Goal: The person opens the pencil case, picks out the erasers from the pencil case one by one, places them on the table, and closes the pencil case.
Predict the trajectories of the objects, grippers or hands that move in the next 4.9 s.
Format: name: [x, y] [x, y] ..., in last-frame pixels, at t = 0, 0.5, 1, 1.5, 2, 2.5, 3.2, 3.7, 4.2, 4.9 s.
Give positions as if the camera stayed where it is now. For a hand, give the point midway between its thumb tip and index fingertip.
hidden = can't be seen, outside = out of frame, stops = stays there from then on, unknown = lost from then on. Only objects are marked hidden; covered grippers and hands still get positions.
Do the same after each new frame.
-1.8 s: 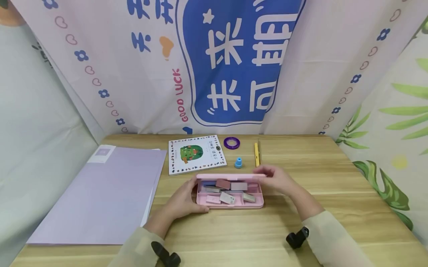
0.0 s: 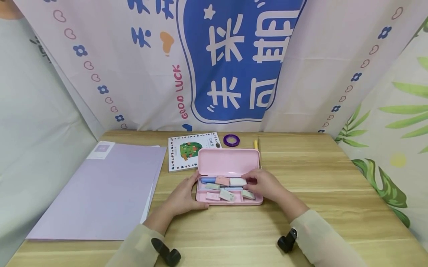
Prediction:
white eraser: [238, 182] [276, 171] [293, 171] stops
salmon pink eraser: [223, 181] [223, 181] [223, 181] [223, 181] [223, 181] [236, 174] [302, 164] [301, 169] stops
right hand: [237, 183] [273, 175] [289, 174] [252, 172] [219, 181] [232, 173] [296, 163] [296, 166] [256, 176] [240, 195]

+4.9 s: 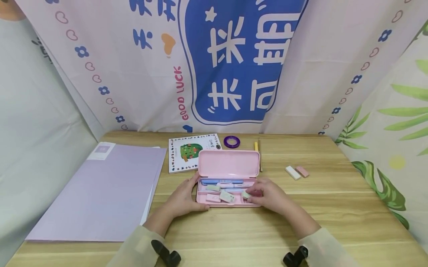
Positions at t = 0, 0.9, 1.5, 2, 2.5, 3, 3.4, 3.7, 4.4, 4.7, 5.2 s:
small pale green eraser: [247, 195] [297, 171] [312, 169] stops
whitish printed eraser: [227, 197] [227, 197] [227, 197] [227, 197] [227, 197] [225, 196] [225, 195] [225, 193] [255, 179] [286, 178] [305, 185]
right hand: [241, 196] [290, 171] [307, 171] [301, 166] [248, 181] [219, 194] [218, 195] [219, 195] [251, 180] [280, 178] [298, 185]

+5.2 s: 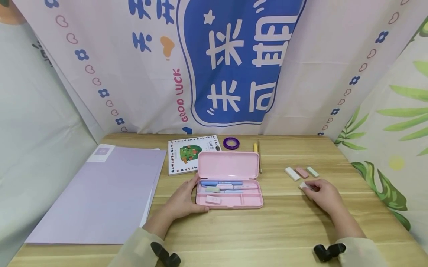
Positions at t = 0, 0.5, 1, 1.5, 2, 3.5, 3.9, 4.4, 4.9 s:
pale green eraser: [213, 190] [213, 190] [213, 190] [212, 190] [223, 182] [316, 186] stops
right hand: [297, 185] [283, 179] [227, 186] [210, 190] [223, 184] [314, 187] [293, 176] [232, 187] [210, 199]

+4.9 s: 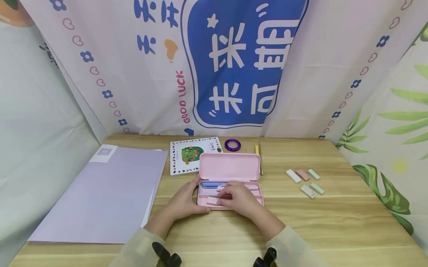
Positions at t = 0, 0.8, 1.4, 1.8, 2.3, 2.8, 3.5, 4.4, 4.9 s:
light pink eraser: [214, 201] [215, 200] [215, 201] [216, 202] [215, 202] [233, 187] [326, 183] [328, 187] [329, 189]
right hand: [211, 200] [213, 201] [213, 202] [213, 202] [212, 202] [229, 189] [319, 182] [299, 171] [256, 158]

